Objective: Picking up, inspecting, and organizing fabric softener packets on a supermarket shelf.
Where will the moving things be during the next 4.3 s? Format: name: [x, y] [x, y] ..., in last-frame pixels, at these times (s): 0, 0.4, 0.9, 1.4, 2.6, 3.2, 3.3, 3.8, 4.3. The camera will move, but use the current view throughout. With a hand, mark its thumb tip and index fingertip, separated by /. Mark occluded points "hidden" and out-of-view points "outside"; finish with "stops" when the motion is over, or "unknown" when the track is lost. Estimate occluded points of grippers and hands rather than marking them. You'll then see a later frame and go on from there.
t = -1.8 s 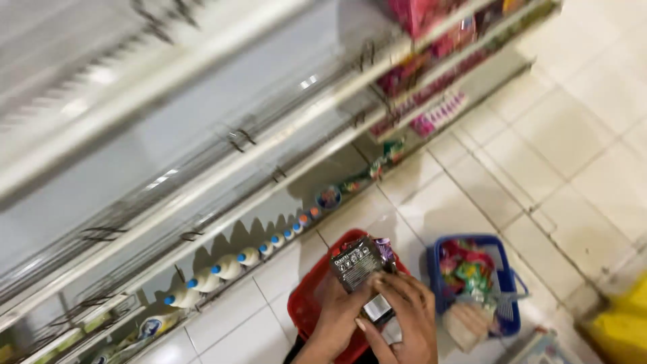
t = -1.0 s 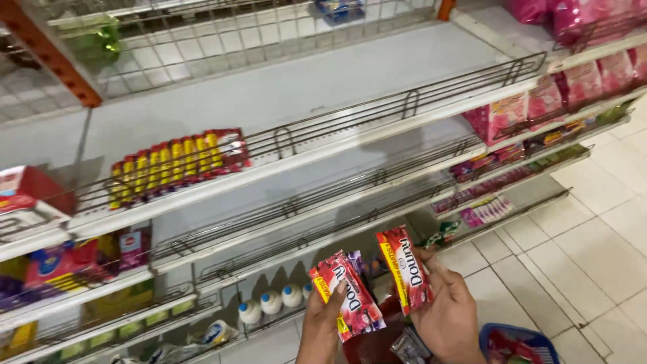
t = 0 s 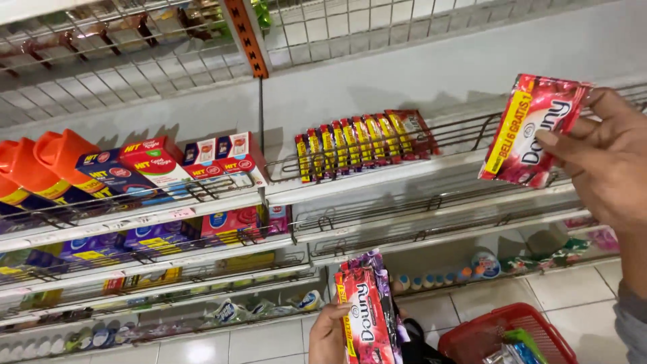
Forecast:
red Downy sachet: [534, 131] [515, 120] [441, 109] [426, 128] [427, 87] stops
red Downy sachet: [364, 315] [390, 278] [380, 289] [371, 284] [423, 222] [459, 88] [446, 105] [434, 139] [438, 138]
purple Downy sachets: [382, 293] [406, 252] [404, 261] [396, 257] [400, 182] [409, 257] [401, 261] stops
left hand: [346, 306]/[375, 274] [392, 265]/[389, 238] [378, 293]/[370, 271] [359, 278]/[356, 262] [418, 217]/[398, 192] [406, 255]/[394, 229] [400, 262]/[390, 237] [398, 267]/[390, 245] [402, 263]/[393, 240]
right hand: [540, 141]/[548, 106] [524, 123]/[529, 89] [439, 110]/[434, 89] [425, 140]/[437, 113] [432, 222]/[436, 171] [461, 91]/[466, 71] [446, 98]/[450, 81] [432, 141]/[440, 112] [427, 140]/[437, 118]

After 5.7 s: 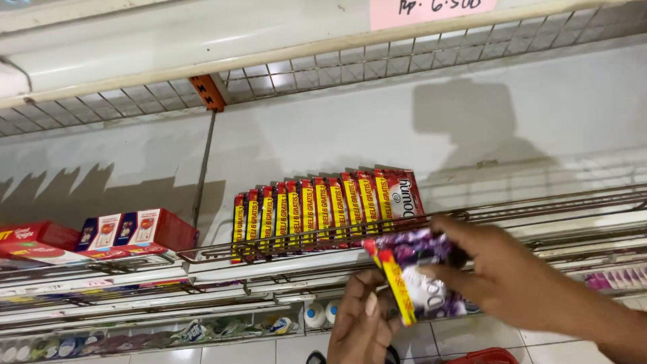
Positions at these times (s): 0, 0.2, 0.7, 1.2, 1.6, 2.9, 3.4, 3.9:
purple Downy sachets: [420, 276] [456, 162] [434, 188] [436, 186] [430, 191] [398, 204] stops
left hand: [379, 297]/[385, 269] [388, 323]/[395, 303] [365, 330]/[371, 329] [366, 329]/[371, 329] [368, 330]/[373, 330] [363, 342]/[369, 342] outside outside
right hand: [425, 269]/[420, 244] [456, 172]/[456, 158] [431, 181]/[438, 162] [435, 182]/[444, 156] [435, 220]/[402, 159] [430, 222]/[396, 157] [609, 284]/[635, 245] outside

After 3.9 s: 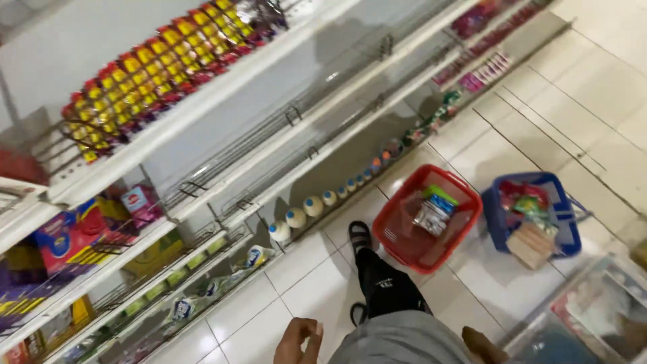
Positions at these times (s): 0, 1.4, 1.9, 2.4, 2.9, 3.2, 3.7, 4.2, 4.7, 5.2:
stack of white and silver Molto sachets: [432, 218] [432, 218] [432, 218] [427, 176] [435, 167] [434, 166] [428, 169] [433, 163] [428, 167] [434, 161]
left hand: [317, 320]/[315, 323] [444, 258]/[436, 260] [441, 191]/[438, 195] [433, 174]/[427, 178] [437, 165]/[430, 167] [438, 165]/[430, 166] [436, 163]/[427, 169] [445, 154]/[424, 167] [440, 160]/[422, 168] [448, 154]/[424, 159]
right hand: [449, 349]/[457, 342] [550, 275]/[545, 269] [549, 270]/[545, 269] [543, 256]/[537, 259] [547, 246]/[540, 250] [544, 245]/[537, 249] [550, 253]/[544, 257] stops

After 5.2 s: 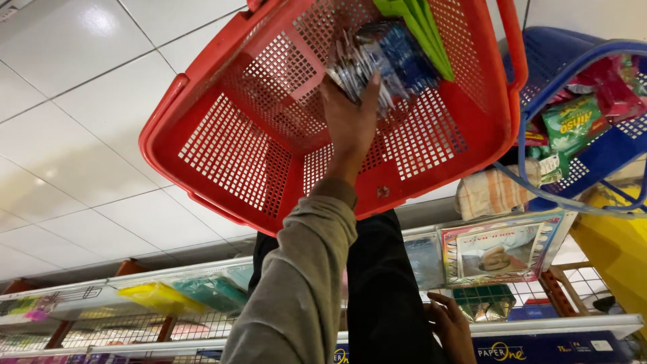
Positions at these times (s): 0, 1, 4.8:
stack of white and silver Molto sachets: [354, 69] [333, 69] hidden
left hand: [377, 76]/[321, 60] [359, 80]/[308, 77] unknown

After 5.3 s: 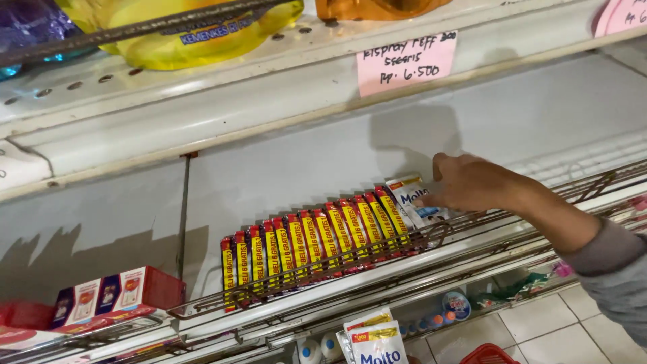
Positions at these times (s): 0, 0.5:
white Molto sachet: [417, 203] [441, 199]
right hand: [422, 203]/[444, 180] [456, 218]/[481, 211]

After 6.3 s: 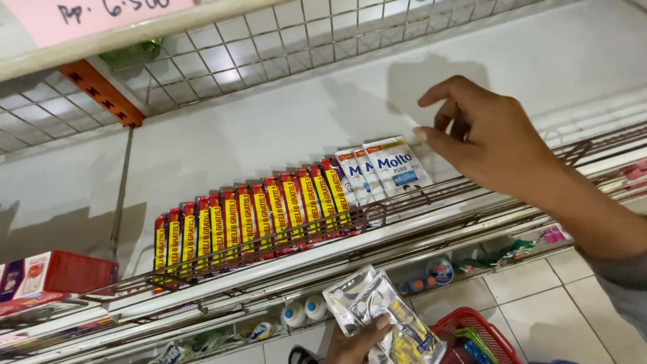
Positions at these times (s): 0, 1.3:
stack of white and silver Molto sachets: [384, 318] [400, 299]
left hand: [381, 318]/[372, 297] [401, 301]/[411, 281]
right hand: [417, 155]/[417, 116] [416, 322]/[416, 267]

